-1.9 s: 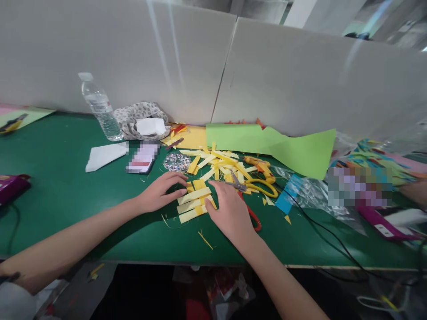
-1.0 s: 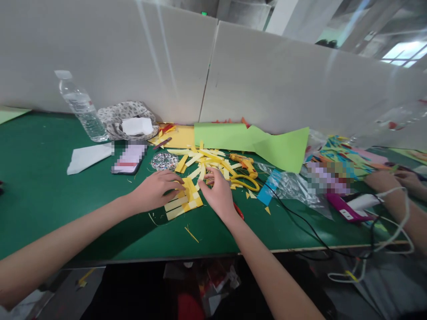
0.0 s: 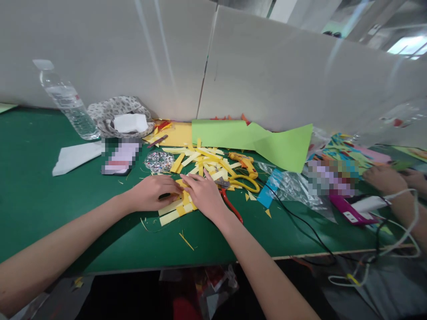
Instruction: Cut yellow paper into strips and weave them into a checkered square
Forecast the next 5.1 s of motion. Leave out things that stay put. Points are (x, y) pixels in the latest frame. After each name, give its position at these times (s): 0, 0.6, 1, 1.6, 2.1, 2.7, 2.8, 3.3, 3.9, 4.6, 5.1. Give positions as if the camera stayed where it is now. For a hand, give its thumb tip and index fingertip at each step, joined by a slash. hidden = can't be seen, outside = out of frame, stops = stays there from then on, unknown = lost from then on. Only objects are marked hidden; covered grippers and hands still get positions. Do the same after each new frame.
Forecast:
left hand: (176, 197)/(183, 197) (176, 197)/(184, 197) (177, 196)/(181, 196) (178, 195)/(175, 191) (176, 193)/(172, 193) (176, 193)/(179, 188) (176, 193)/(179, 189) (176, 194)/(180, 194) (176, 202)/(190, 200) (176, 193)/(182, 186) (179, 194)/(176, 195)
right hand: (188, 186)/(180, 176) (192, 191)/(184, 179) (190, 196)/(188, 197) (190, 202)/(184, 199) (191, 197)/(187, 176) (194, 195)/(212, 166) (194, 195)/(204, 170) (194, 199)/(201, 200) (194, 203)/(188, 182) (194, 200)/(189, 180) (193, 200)/(194, 198)

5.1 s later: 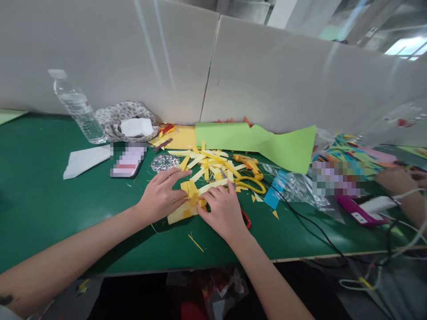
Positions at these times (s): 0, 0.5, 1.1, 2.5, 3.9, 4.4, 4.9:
woven yellow checkered paper square: (188, 202) (191, 202) (191, 201) (188, 202) (188, 203) (186, 205) (192, 190)
left hand: (187, 195)/(184, 197) (190, 213)/(193, 210) (188, 207)/(190, 204) (187, 202)/(176, 202) (188, 195)/(185, 176) (189, 194)/(187, 177) (172, 169)/(173, 175)
right hand: (200, 201)/(201, 200) (200, 201)/(203, 198) (199, 202)/(196, 198) (198, 198)/(196, 182) (196, 197)/(204, 181) (195, 203)/(200, 186) (200, 194)/(206, 184)

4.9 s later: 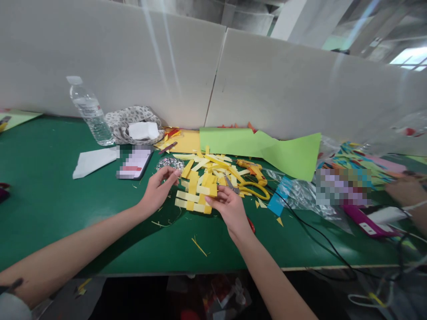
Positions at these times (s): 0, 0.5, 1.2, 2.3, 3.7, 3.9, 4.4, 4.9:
woven yellow checkered paper square: (197, 193) (206, 179) (196, 184) (193, 188) (193, 199) (197, 197) (206, 190) (203, 196)
left hand: (178, 172)/(178, 178) (183, 191)/(183, 179) (198, 179)/(201, 174) (195, 180)/(198, 178) (200, 186)/(198, 188) (198, 182)/(198, 182) (205, 195)/(207, 183) (207, 198)/(208, 192)
right hand: (205, 197)/(210, 188) (216, 188)/(223, 177) (198, 196)/(205, 183) (207, 192)/(216, 184) (203, 197)/(206, 190) (208, 193)/(211, 191) (216, 188)/(220, 186) (210, 192)/(216, 185)

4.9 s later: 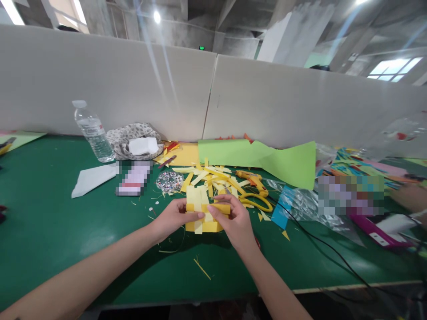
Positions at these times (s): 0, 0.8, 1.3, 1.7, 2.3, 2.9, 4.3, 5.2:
woven yellow checkered paper square: (204, 212) (204, 217) (206, 201) (207, 204) (204, 206) (193, 217) (190, 214) (189, 218)
left hand: (207, 214)/(208, 207) (203, 208)/(200, 206) (200, 205)/(198, 199) (200, 204)/(192, 190) (198, 204)/(193, 187) (201, 208)/(200, 206) (196, 198)/(192, 198) (198, 202)/(193, 202)
right hand: (210, 207)/(215, 199) (212, 206)/(219, 193) (215, 204)/(225, 190) (216, 206)/(222, 193) (216, 208)/(219, 197) (204, 216)/(209, 203) (213, 213)/(208, 208) (206, 213)/(206, 204)

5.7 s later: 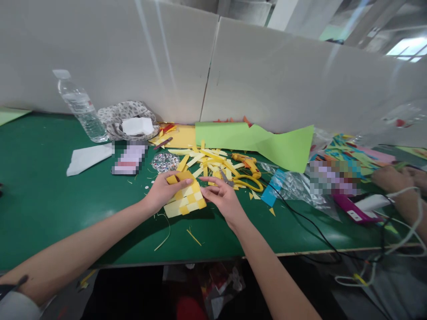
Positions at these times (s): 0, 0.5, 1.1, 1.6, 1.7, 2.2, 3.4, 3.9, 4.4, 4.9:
woven yellow checkered paper square: (185, 195) (185, 196) (184, 198) (185, 199) (186, 199) (184, 198) (198, 190) (198, 194) stops
left hand: (192, 180)/(189, 181) (195, 183)/(190, 184) (195, 187)/(190, 183) (196, 187)/(191, 180) (196, 187)/(191, 180) (195, 187)/(190, 180) (195, 192)/(193, 185) (196, 192)/(193, 192) (195, 190)/(189, 193) (197, 193)/(193, 189)
right hand: (202, 187)/(200, 179) (200, 189)/(200, 186) (197, 194)/(201, 186) (204, 185)/(206, 185) (203, 188)/(205, 187) (199, 189)/(201, 188) (204, 189)/(212, 178) (202, 191)/(210, 179) (199, 194)/(206, 180) (196, 194)/(205, 179)

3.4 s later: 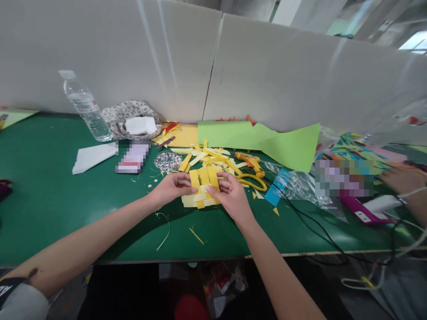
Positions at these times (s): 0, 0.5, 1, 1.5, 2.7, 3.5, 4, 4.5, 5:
woven yellow checkered paper square: (201, 188) (200, 193) (198, 195) (199, 195) (203, 187) (206, 182) (205, 190) (205, 202) (203, 203)
left hand: (198, 191)/(196, 184) (199, 191)/(196, 191) (198, 189)/(192, 192) (200, 191)/(196, 188) (193, 177)/(189, 173) (198, 185)/(198, 177) (199, 190)/(197, 182) (199, 186)/(200, 188) (196, 186)/(198, 188)
right hand: (207, 188)/(215, 177) (205, 190)/(213, 178) (201, 193)/(209, 179) (199, 193)/(208, 178) (202, 193)/(206, 190) (205, 186)/(211, 185) (204, 189)/(206, 184) (203, 190)/(207, 192) (202, 190)/(210, 197)

